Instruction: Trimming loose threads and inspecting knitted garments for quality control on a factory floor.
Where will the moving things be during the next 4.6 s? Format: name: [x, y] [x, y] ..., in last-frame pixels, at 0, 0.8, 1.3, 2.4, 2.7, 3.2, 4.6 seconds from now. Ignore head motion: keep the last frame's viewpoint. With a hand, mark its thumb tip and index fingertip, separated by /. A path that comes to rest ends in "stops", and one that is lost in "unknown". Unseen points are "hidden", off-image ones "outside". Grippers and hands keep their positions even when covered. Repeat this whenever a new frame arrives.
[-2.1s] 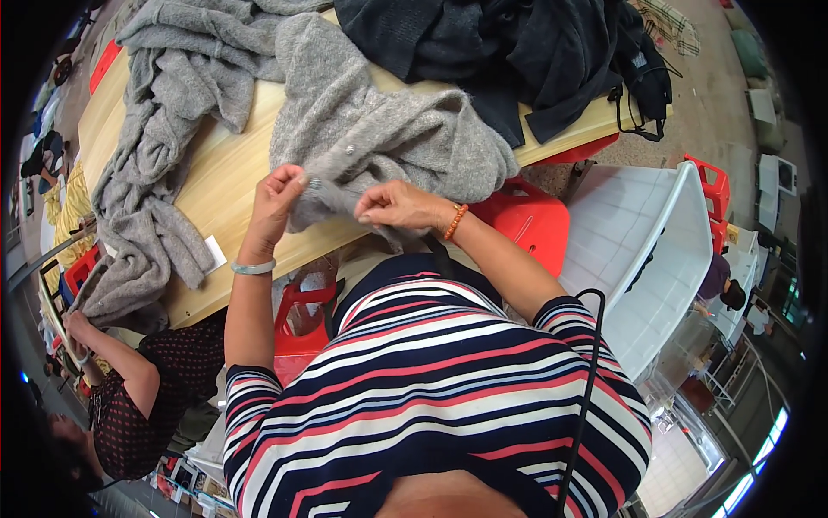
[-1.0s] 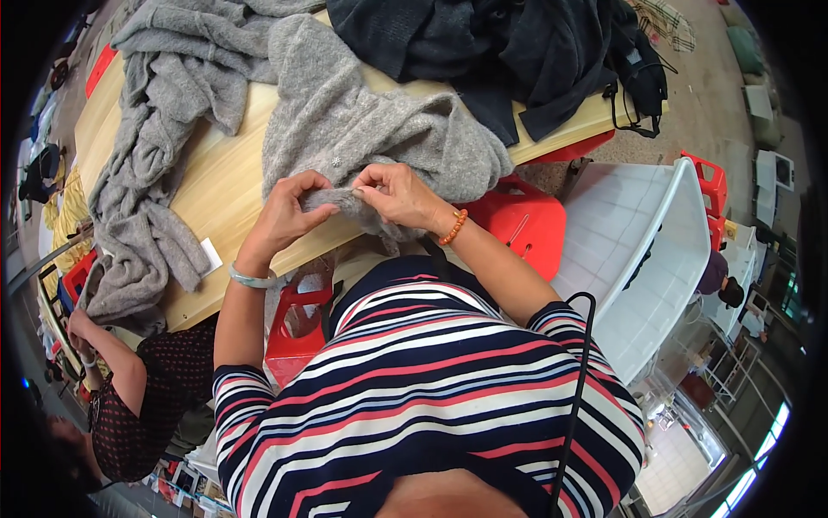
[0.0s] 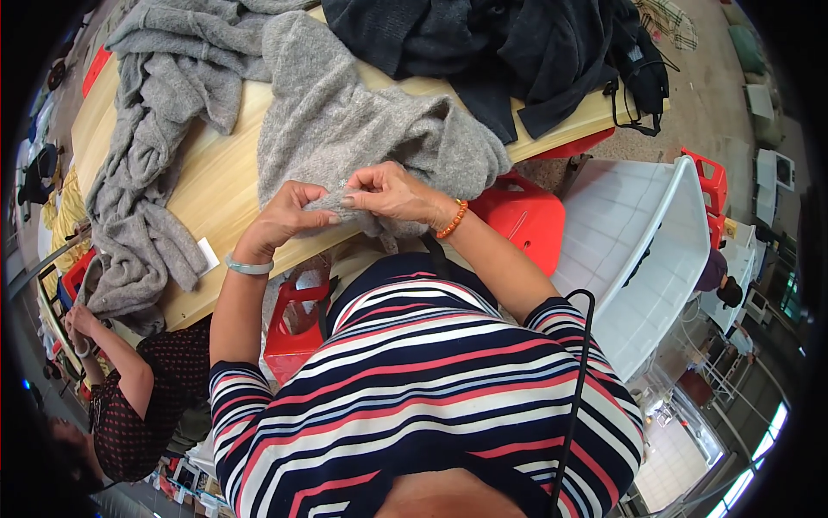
left hand: [337, 221]/[338, 216] [341, 204]/[341, 201] [340, 212]/[340, 210] [329, 191]/[324, 180] [338, 188]/[337, 182] [347, 186]/[344, 189] [353, 191]/[352, 188]
right hand: [346, 204]/[347, 205] [346, 194]/[346, 196] [349, 200]/[346, 200] [363, 210]/[361, 206] [351, 206]/[351, 204] [357, 201]/[360, 192] [371, 196]/[364, 187]

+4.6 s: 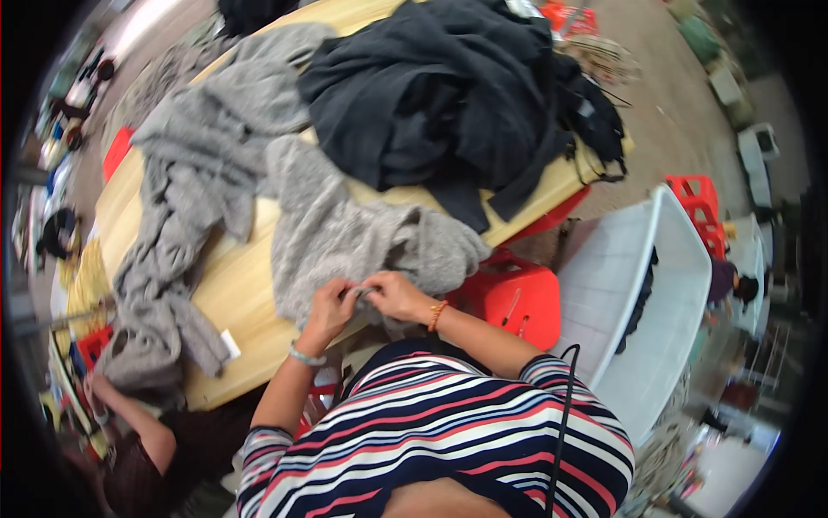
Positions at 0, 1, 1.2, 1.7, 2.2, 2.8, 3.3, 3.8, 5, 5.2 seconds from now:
right hand: [370, 294]/[364, 287] [367, 284]/[363, 280] [367, 283]/[365, 279] [363, 282]/[361, 280] [369, 283]/[366, 280] [361, 288]/[361, 291] [368, 289]/[366, 291] [352, 287]/[348, 289] [360, 292]/[364, 296] [360, 291]/[366, 294]

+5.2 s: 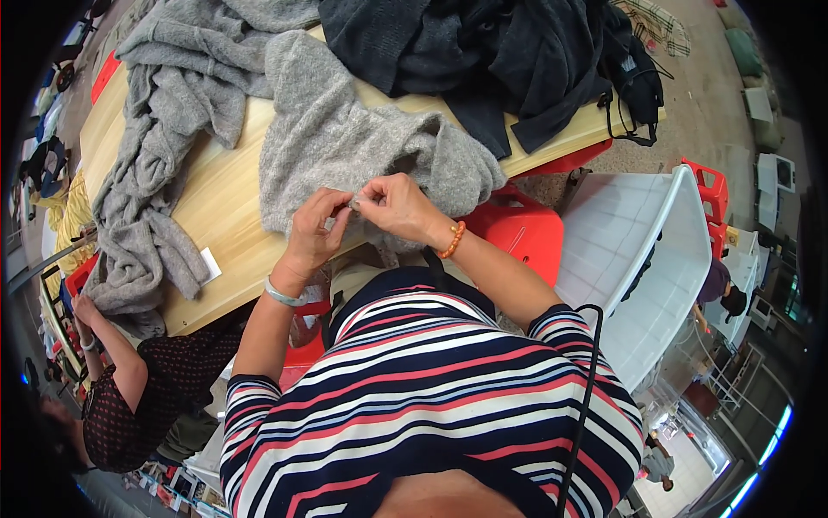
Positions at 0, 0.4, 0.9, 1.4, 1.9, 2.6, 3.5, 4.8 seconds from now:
small shiny button: hidden hidden [346, 215] hidden hidden [357, 227] hidden [354, 224]
left hand: [346, 211]/[349, 198] [347, 221]/[346, 210] [340, 218]/[344, 208] [341, 220]/[345, 215] [351, 226]/[354, 220] [354, 224]/[358, 216] [358, 218]/[359, 211] [347, 216]/[351, 212]
right hand: [357, 206]/[364, 210] [361, 214]/[366, 213] [361, 213]/[364, 209] [365, 220]/[370, 215] [375, 229]/[380, 222] [372, 229]/[376, 220] [370, 221]/[373, 213] [370, 217]/[370, 210]

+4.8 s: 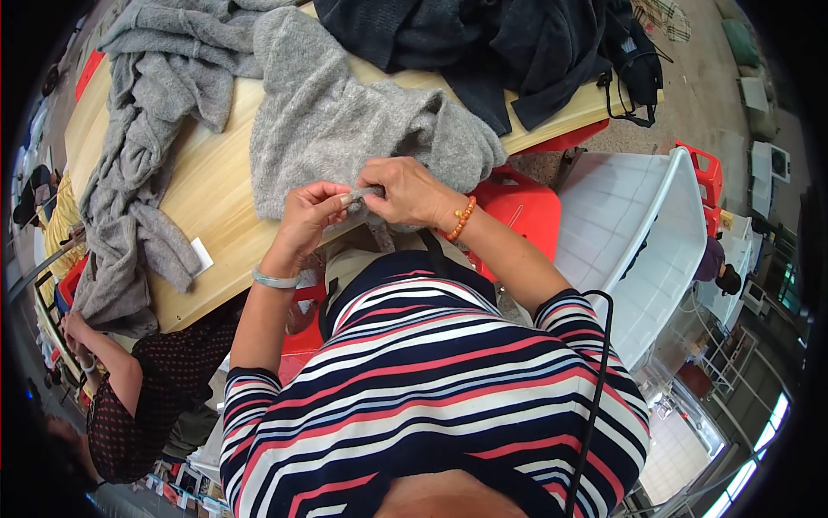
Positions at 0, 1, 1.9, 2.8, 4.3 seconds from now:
small shiny button: [352, 205] [347, 198] [352, 192] [352, 184] [329, 171]
left hand: [345, 196]/[349, 192] [342, 193]/[348, 192] [347, 202]/[346, 190] [342, 192]/[349, 185] [333, 180]/[327, 163]
right hand: [369, 196]/[369, 189] [368, 194]/[367, 188] [361, 194]/[364, 200] [367, 182]/[369, 183] [354, 181]/[340, 178]

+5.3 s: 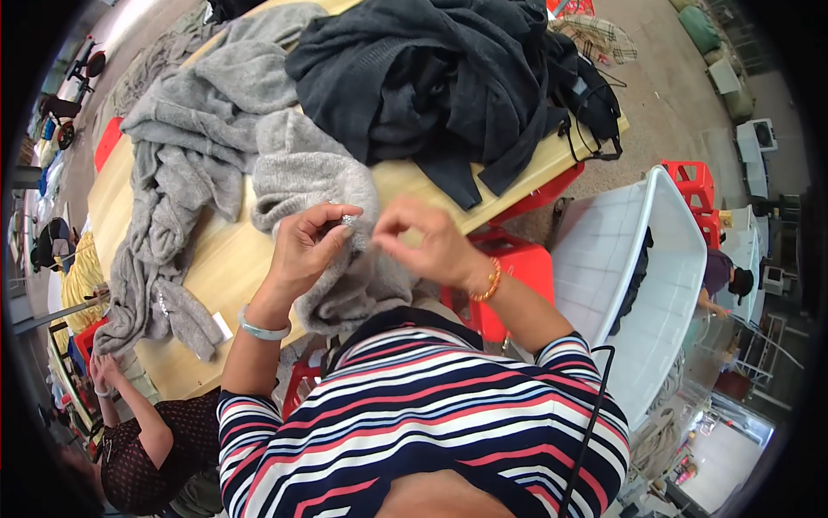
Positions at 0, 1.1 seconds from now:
small shiny button: [348, 220] [335, 252]
left hand: [346, 231]/[356, 211] [338, 263]/[329, 198]
right hand: [382, 247]/[373, 236] [356, 252]/[349, 245]

